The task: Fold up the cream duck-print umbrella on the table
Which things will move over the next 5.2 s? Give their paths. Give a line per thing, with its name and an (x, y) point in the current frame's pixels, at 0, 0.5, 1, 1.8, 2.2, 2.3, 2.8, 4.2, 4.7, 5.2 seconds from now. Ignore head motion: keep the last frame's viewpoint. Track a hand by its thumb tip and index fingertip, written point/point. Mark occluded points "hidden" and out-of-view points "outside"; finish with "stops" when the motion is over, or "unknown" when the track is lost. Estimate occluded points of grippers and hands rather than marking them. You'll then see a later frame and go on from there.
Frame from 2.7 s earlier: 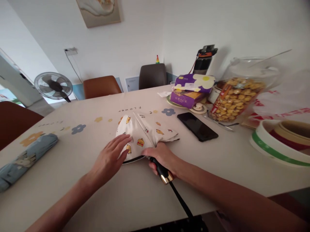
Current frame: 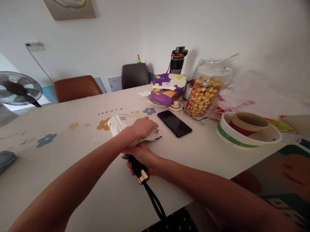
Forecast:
cream duck-print umbrella: (127, 139) (131, 136) (127, 134) (124, 131) (124, 130) (124, 132) (118, 141) (127, 135) (119, 146) (117, 140)
left hand: (152, 129)/(157, 129) (137, 108)/(142, 106) (101, 126)/(106, 116) (79, 124)/(85, 125) (80, 137)/(89, 139) (79, 141)/(91, 143) (86, 115)/(89, 117) (119, 123)/(116, 121) (84, 110)/(98, 112) (82, 109)/(87, 115)
right hand: (123, 151)/(126, 153) (121, 153)/(125, 155) (121, 151)/(125, 155) (131, 131)/(129, 148) (128, 140)/(131, 145) (128, 142)/(132, 146) (122, 155)/(127, 158) (126, 155)/(130, 159) (121, 166)/(129, 169) (125, 154)/(134, 162)

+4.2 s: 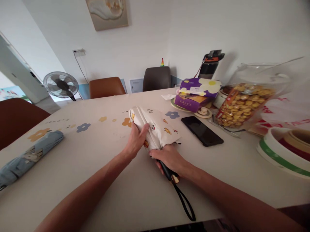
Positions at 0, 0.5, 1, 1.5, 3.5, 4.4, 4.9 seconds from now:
cream duck-print umbrella: (153, 134) (146, 143) (146, 138) (152, 132) (149, 146) (153, 136) (147, 134)
left hand: (147, 122)/(143, 120) (119, 106)/(129, 109) (118, 105)/(120, 111) (145, 121)/(142, 122) (167, 135)/(174, 135) (119, 137)/(120, 133) (121, 148)/(122, 144)
right hand: (151, 153)/(155, 157) (149, 161)/(156, 166) (153, 151)/(161, 161) (152, 148)/(159, 159) (142, 157)/(145, 159) (149, 142)/(149, 148) (149, 143)/(151, 151)

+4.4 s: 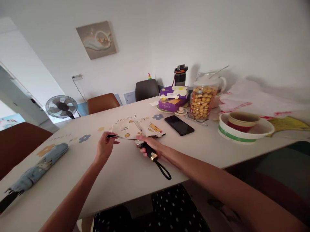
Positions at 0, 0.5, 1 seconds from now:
cream duck-print umbrella: (139, 132) (135, 131) (132, 131)
left hand: (114, 137)/(114, 134) (117, 145)/(117, 142) (117, 142)/(121, 139)

